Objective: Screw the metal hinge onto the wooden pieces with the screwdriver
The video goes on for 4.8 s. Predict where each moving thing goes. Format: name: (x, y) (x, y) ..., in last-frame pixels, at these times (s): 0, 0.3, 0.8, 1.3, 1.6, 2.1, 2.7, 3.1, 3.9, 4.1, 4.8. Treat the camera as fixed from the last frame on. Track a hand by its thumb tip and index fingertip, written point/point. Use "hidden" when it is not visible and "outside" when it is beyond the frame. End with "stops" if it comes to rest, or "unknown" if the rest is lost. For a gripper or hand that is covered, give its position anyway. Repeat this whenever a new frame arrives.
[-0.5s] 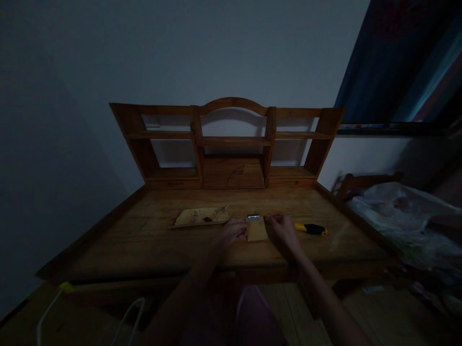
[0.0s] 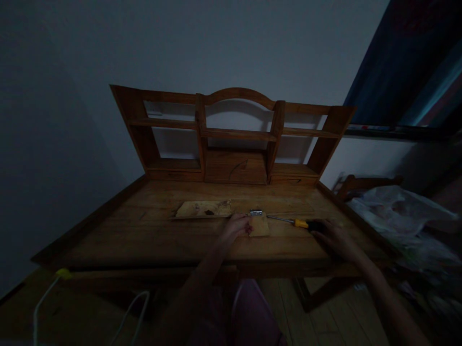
yellow and black screwdriver: (308, 225) (323, 207) (274, 194) (274, 195) (272, 195) (266, 192) (259, 181) stops
right hand: (315, 232)/(315, 225) (325, 209)/(330, 203) (275, 192)/(282, 179) (275, 193)/(283, 182) (272, 194)/(280, 183) (260, 185)/(266, 176) (257, 173)/(253, 167) (259, 172)/(255, 166) stops

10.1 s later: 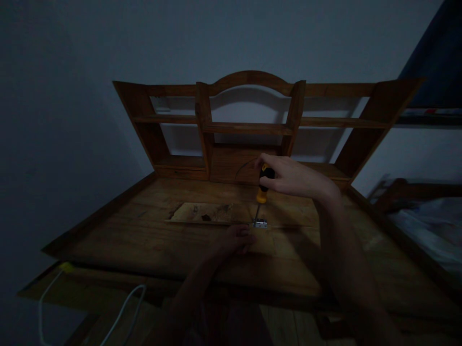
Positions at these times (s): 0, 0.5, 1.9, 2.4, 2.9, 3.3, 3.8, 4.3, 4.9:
right hand: (260, 178)/(259, 172) (257, 178)/(259, 173) (258, 177)/(257, 172) (256, 175)/(259, 170) (254, 177)/(259, 169) (255, 174)/(257, 168) (256, 173)/(256, 170) (252, 177)/(251, 172) (253, 180)/(242, 163)

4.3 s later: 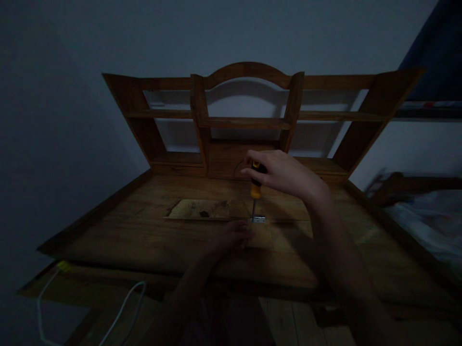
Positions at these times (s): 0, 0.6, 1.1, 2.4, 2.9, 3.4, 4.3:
right hand: (249, 172)/(248, 167) (250, 175)/(239, 158) (253, 173)/(243, 162) (251, 172)/(246, 163) (251, 173)/(247, 168) (247, 173)/(250, 164) (254, 174)/(253, 164)

